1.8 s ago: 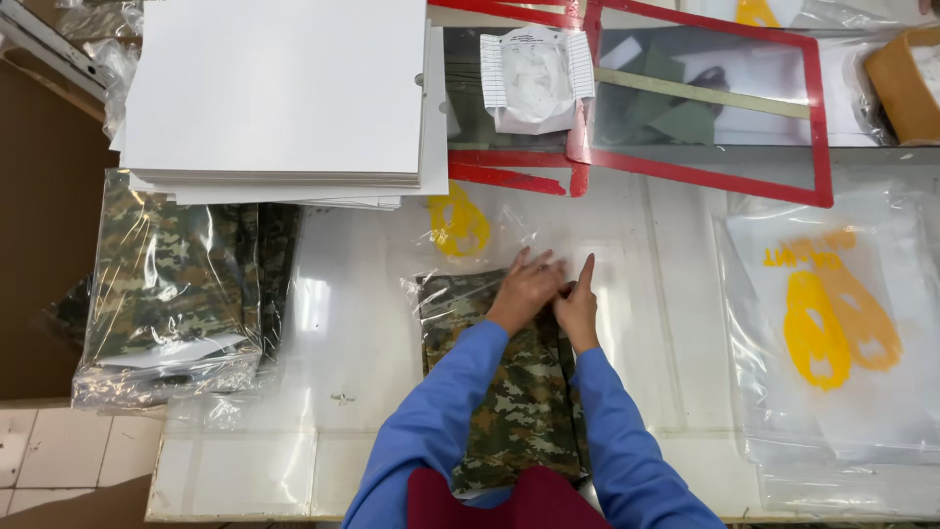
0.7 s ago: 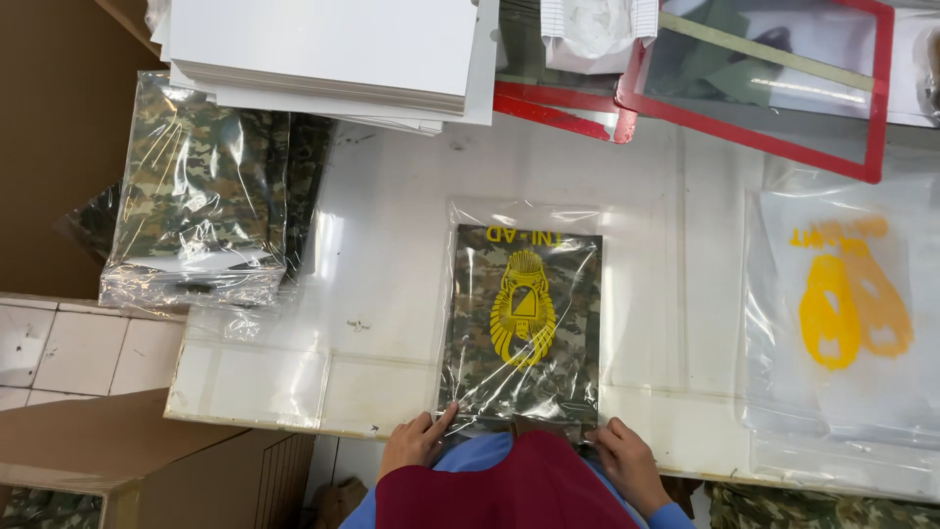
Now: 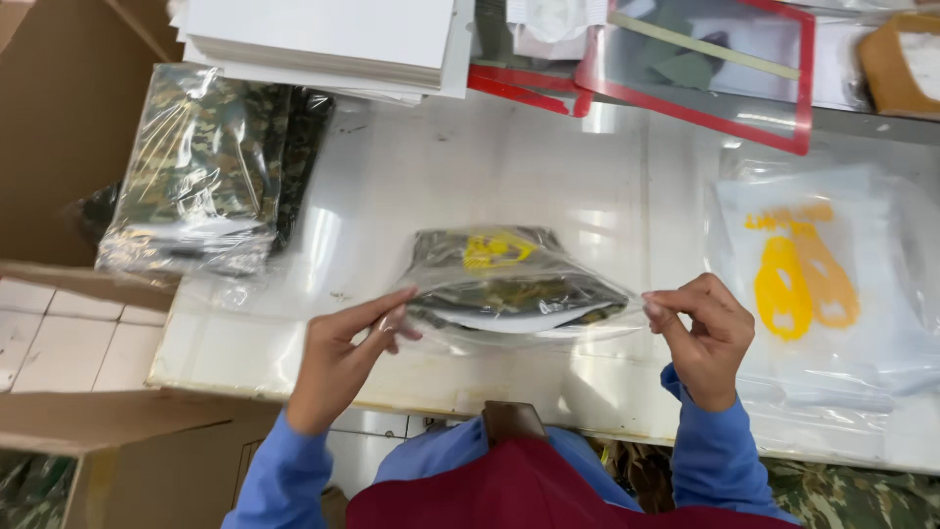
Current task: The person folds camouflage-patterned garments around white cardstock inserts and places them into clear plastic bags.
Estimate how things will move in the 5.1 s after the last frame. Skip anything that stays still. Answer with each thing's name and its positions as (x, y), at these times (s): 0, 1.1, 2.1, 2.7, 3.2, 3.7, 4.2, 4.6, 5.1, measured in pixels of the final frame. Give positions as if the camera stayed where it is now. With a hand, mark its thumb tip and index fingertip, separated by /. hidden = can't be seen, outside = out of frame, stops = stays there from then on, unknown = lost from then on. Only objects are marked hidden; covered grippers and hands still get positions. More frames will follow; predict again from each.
folded camouflage shirt: (507, 282) (424, 311) (197, 159) (197, 159) (300, 191) (430, 242) (471, 270) (498, 311) (506, 285)
clear plastic bag with yellow emblem: (507, 279) (415, 325) (193, 163) (193, 163) (299, 195) (430, 251) (475, 274) (498, 310) (506, 282)
left hand: (402, 319)/(414, 291) (405, 414)/(414, 409) (277, 280)/(264, 268) (401, 346)/(418, 326) (390, 248)/(385, 243) (455, 321)/(455, 319) (443, 197)/(436, 183) (454, 229)/(449, 230) (403, 211)/(398, 213)
right hand: (649, 302)/(653, 297) (466, 334)/(499, 312) (385, 274)/(393, 265) (489, 436)/(493, 425) (534, 443)/(533, 431) (478, 393)/(463, 386) (498, 339)/(560, 305) (542, 352)/(604, 357) (587, 316)/(611, 304)

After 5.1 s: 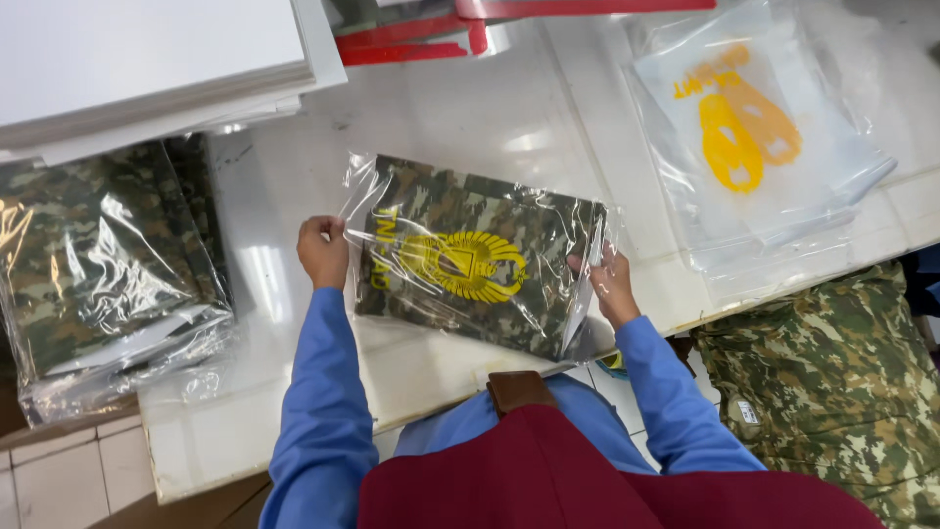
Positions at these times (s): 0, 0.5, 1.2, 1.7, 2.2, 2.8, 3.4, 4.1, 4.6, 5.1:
folded camouflage shirt: (477, 257) (472, 251) (449, 248) (452, 259) (520, 276) (480, 225) stops
clear plastic bag with yellow emblem: (477, 257) (471, 250) (448, 246) (406, 256) (267, 267) (248, 211) (421, 222) (422, 239) (429, 228) (452, 237)
left hand: (339, 222)/(334, 226) (312, 219)/(304, 216) (345, 208)/(342, 205) (289, 202)/(292, 208) (101, 246)/(124, 257) (334, 240)/(331, 235) (449, 319)/(457, 306) (432, 337)/(404, 322) (402, 306)/(400, 287) (523, 313)/(528, 307)
right hand: (567, 256)/(584, 234) (602, 276)/(588, 258) (530, 302)/(516, 292) (531, 295)/(522, 289) (602, 315)/(587, 307) (517, 354)/(495, 327) (482, 314)/(476, 310) (480, 309)/(474, 311) (486, 285)/(490, 282) (524, 325)/(528, 315)

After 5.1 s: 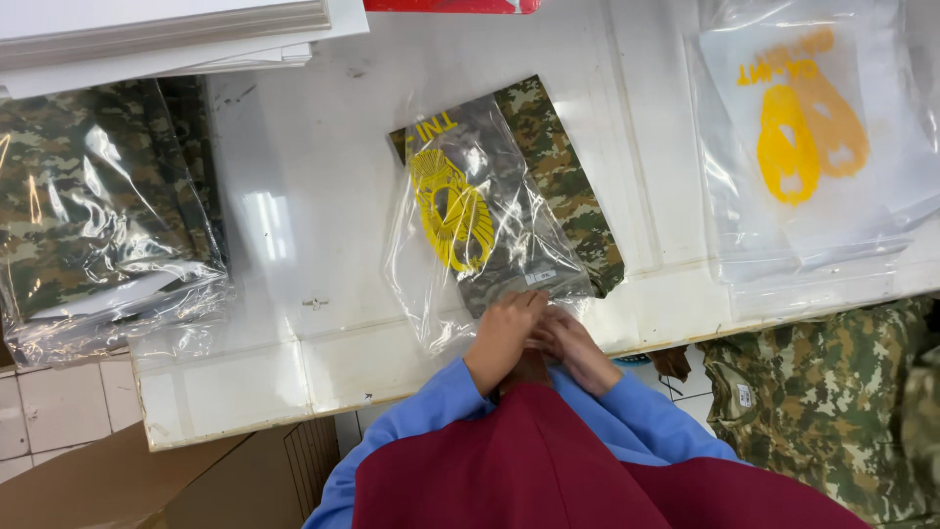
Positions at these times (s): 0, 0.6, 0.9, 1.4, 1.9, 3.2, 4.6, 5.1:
folded camouflage shirt: (510, 198) (510, 198) (510, 198) (510, 198) (510, 198) (459, 247) (440, 209) (411, 459)
clear plastic bag with yellow emblem: (477, 220) (474, 174) (461, 119) (439, 83) (426, 92) (411, 124) (442, 206) (412, 421)
left hand: (541, 304)/(546, 298) (422, 259)/(394, 224) (360, 186)/(302, 138) (393, 152)/(367, 135) (389, 176)/(354, 144) (508, 121)/(511, 116) (380, 314)/(389, 288) (200, 426)/(201, 391)
right hand: (540, 315)/(544, 303) (590, 211)/(583, 209) (632, 121)/(634, 93) (527, 96)/(531, 81) (519, 94)/(523, 99) (507, 173)/(508, 164) (566, 277)/(556, 282) (478, 240)/(478, 256)

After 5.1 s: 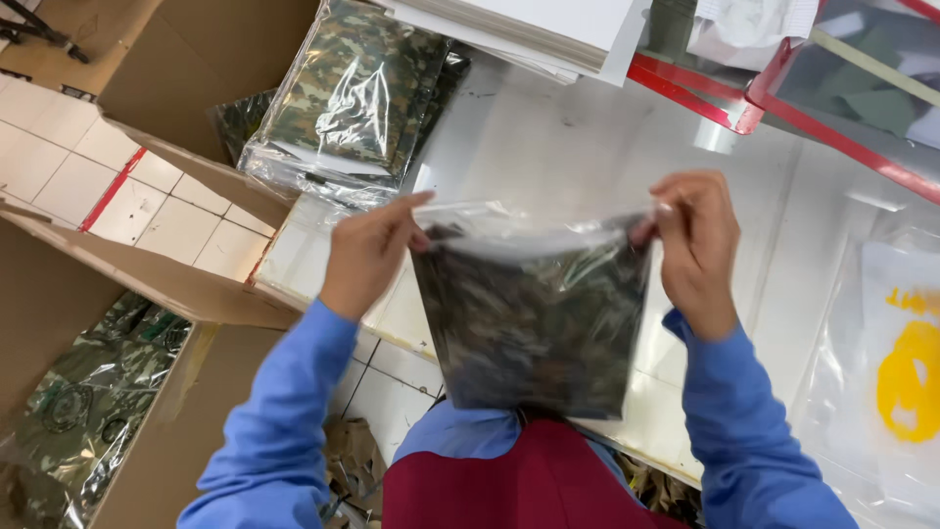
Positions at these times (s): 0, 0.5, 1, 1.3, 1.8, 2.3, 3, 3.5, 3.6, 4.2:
folded camouflage shirt: (532, 316) (333, 70) (352, 98) (274, 80) (284, 138) stops
clear plastic bag with yellow emblem: (532, 309) (343, 86) (354, 112) (274, 88) (281, 141) stops
stack of bagged camouflage shirts: (355, 100) (355, 100) (342, 107) (296, 95) (298, 107) stops
left hand: (405, 216)/(427, 193) (227, 155)/(241, 130) (221, 159)/(239, 142) (150, 120)/(139, 83) (333, 169)/(334, 139) (515, 363)/(541, 355) (630, 431)/(663, 409) outside outside outside
right hand: (676, 199)/(667, 211) (405, 160)/(406, 154) (350, 92)/(404, 91) (299, 86)/(344, 58) (392, 251)/(388, 235) (616, 410)/(621, 404) outside outside outside outside

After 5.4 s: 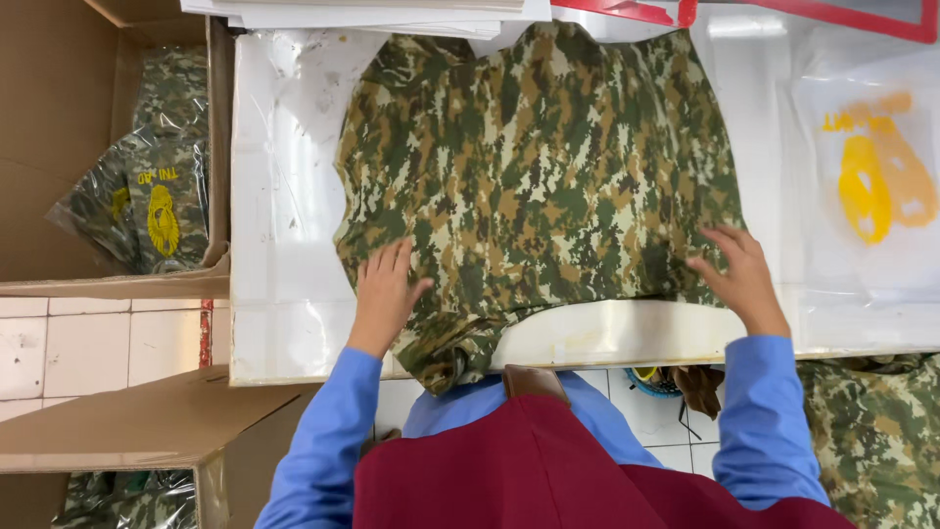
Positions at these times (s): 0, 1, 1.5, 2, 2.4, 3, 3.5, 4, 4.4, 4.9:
white cardstock sheet: outside outside outside outside outside (441, 39) (523, 213) (563, 187) (555, 189) (469, 210)
left hand: (432, 287)/(410, 243) (467, 341)/(426, 292) (450, 303)/(410, 254) (454, 292)/(427, 247) (461, 272)/(433, 222) (456, 179)/(459, 185) (464, 254)/(464, 236) (557, 280)/(534, 203) (529, 269)/(515, 209) (336, 222)/(319, 215)
right hand: (691, 264)/(703, 231) outside outside outside outside/(492, 5) (587, 136)/(612, 94) (590, 216)/(628, 185) (535, 258)/(532, 217) (534, 249)/(518, 236) (570, 225)/(577, 220)

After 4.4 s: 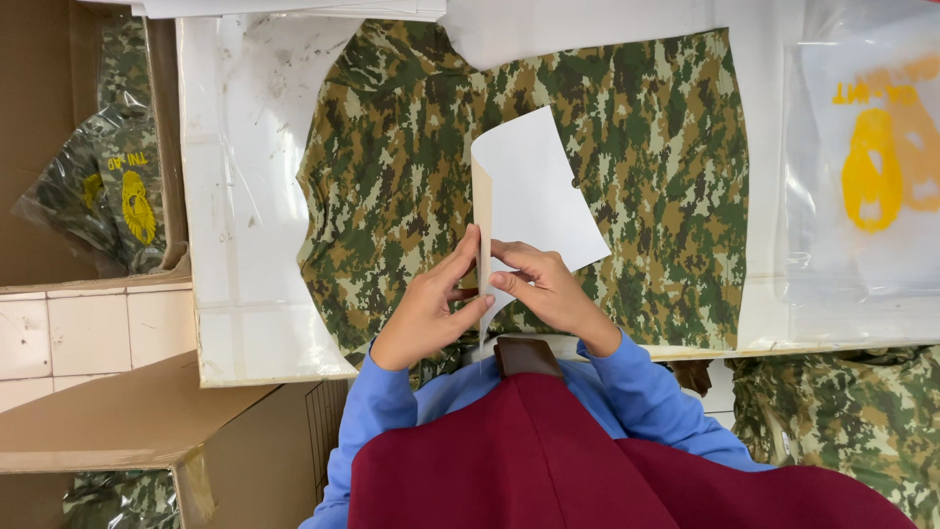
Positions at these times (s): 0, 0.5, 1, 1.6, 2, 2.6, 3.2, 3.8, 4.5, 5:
camouflage T-shirt: (529, 198) (529, 198) (538, 204) (533, 199) (527, 199) (533, 179) (531, 173) (525, 170) (536, 220) (566, 216)
white cardstock sheet: (514, 206) (438, 212) (426, 227) (418, 216) (412, 215) (434, 171) stops
left hand: (485, 294)/(471, 227) (291, 232)/(273, 224) (340, 329)/(322, 326) (410, 375)/(405, 378) (391, 284)/(364, 312) (371, 195)/(361, 187) (375, 210)/(368, 218) (369, 83)/(339, 52) (365, 262)/(350, 240) (402, 251)/(390, 247)
right hand: (493, 270)/(478, 253) (550, 222)/(558, 217) (523, 233)/(537, 226) (513, 229)/(531, 231) (509, 230)/(532, 235) (696, 263)/(687, 250) (729, 199)/(729, 192) (695, 87)/(722, 66) (723, 203)/(732, 201) (500, 171)/(518, 135)

